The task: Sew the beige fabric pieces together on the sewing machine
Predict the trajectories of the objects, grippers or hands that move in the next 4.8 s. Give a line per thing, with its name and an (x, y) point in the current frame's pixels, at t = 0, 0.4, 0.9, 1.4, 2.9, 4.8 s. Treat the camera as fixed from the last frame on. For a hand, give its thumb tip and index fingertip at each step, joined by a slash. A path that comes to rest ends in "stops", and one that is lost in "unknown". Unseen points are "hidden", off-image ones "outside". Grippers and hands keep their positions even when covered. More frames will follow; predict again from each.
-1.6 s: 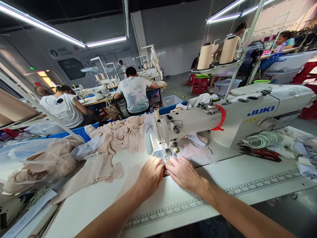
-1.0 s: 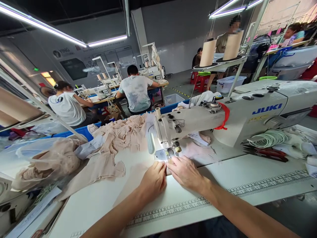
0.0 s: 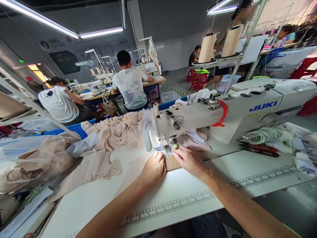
sheer beige fabric panel: (133, 175) (133, 173) (132, 174) (137, 187) (121, 200) hidden
left hand: (163, 163)/(165, 163) (163, 163)/(165, 164) (161, 158)/(164, 157) (155, 160)/(152, 165) (120, 179)/(121, 182) (134, 174)/(132, 181)
right hand: (175, 151)/(175, 156) (175, 146)/(177, 151) (176, 147)/(176, 153) (167, 161)/(168, 162) (169, 162)/(171, 168) (170, 176)/(162, 176)

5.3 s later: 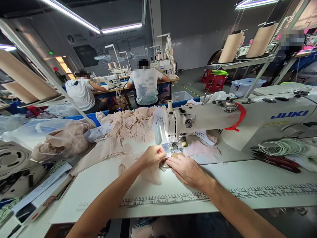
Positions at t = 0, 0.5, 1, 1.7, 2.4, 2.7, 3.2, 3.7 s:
beige fabric piece: (146, 172) (141, 169) (141, 167) (135, 166) (134, 164) (135, 163) stops
left hand: (165, 156)/(162, 158) (164, 156)/(162, 158) (165, 157)/(162, 158) (167, 167)/(173, 165) (170, 159)/(173, 158) (170, 159)/(171, 160) (169, 159)/(172, 159) (169, 156)/(172, 155)
right hand: (173, 168)/(167, 166) (181, 159)/(175, 161) (179, 162)/(172, 161) (178, 164)/(170, 161) (188, 153)/(181, 152) (184, 150)/(181, 153) (182, 145)/(183, 151) (183, 145)/(184, 154)

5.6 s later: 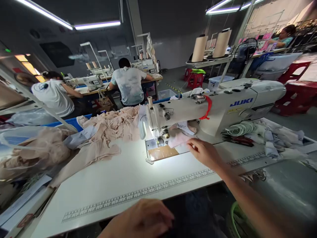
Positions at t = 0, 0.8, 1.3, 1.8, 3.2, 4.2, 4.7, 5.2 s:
small pale pink fabric piece: (179, 139) (181, 137) (136, 157) (113, 154) (153, 155) (155, 154) (159, 153) hidden
sheer beige fabric panel: hidden hidden (88, 157) (76, 164) (127, 178) (128, 164) (127, 165) (129, 161)
right hand: (188, 148)/(186, 150) (185, 140)/(185, 141) (186, 141)/(187, 143) (185, 137)/(185, 138) (159, 157)/(159, 157) (161, 156)/(160, 158) (164, 147)/(163, 150) (167, 143)/(166, 146)

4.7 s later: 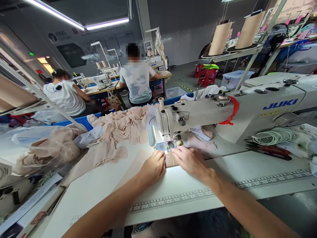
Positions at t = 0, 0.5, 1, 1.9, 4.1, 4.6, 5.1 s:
sheer beige fabric panel: (134, 173) (137, 168) (137, 165) (145, 175) hidden hidden hidden
beige fabric piece: hidden hidden hidden hidden (123, 188) (134, 168) (134, 166)
left hand: (164, 162)/(170, 159) (166, 157)/(170, 155) (165, 156)/(168, 156) (155, 150)/(156, 153) (134, 161)/(134, 165) (163, 155)/(161, 157) (162, 154)/(161, 157)
right hand: (175, 153)/(173, 156) (179, 148)/(177, 151) (176, 142)/(177, 148) (174, 151)/(173, 155) (173, 168)/(169, 166) (171, 168)/(167, 168) (178, 160)/(172, 161)

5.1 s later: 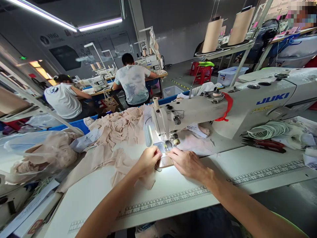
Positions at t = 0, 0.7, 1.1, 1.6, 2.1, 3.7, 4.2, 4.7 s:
beige fabric piece: (133, 168) (126, 167) (127, 169) (129, 166) (129, 166) outside (157, 236) hidden
left hand: (160, 154)/(159, 157) (159, 157)/(161, 160) (163, 165)/(167, 164) (165, 158)/(167, 159) (166, 157)/(168, 159) (102, 232)/outside (143, 236)/outside (192, 229)/(202, 229)
right hand: (177, 159)/(171, 160) (174, 161)/(167, 160) (174, 159)/(168, 159) (182, 151)/(176, 151) (174, 142)/(174, 148) outside (184, 223)/(184, 225) (202, 146)/(199, 148)

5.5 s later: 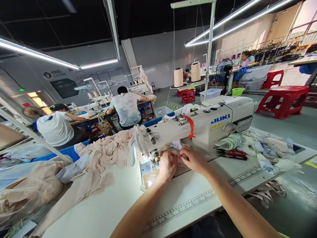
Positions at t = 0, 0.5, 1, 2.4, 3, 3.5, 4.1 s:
small pale pink fabric piece: (177, 156) (151, 178) (123, 186) (148, 180) (150, 179) (150, 178) (153, 178)
sheer beige fabric panel: hidden (78, 192) (78, 192) (119, 221) (122, 220) (118, 209) (121, 202)
left hand: (174, 155)/(175, 157) (145, 177)/(142, 180) (125, 178)/(123, 178) (149, 176)/(146, 178) (149, 175)/(146, 177) (145, 176)/(150, 179) (150, 184)/(155, 178)
right hand: (182, 156)/(181, 157) (183, 159)/(181, 160) (180, 157)/(182, 159) (155, 182)/(155, 184) (158, 177)/(157, 180) (156, 180)/(156, 181) (157, 175)/(156, 174)

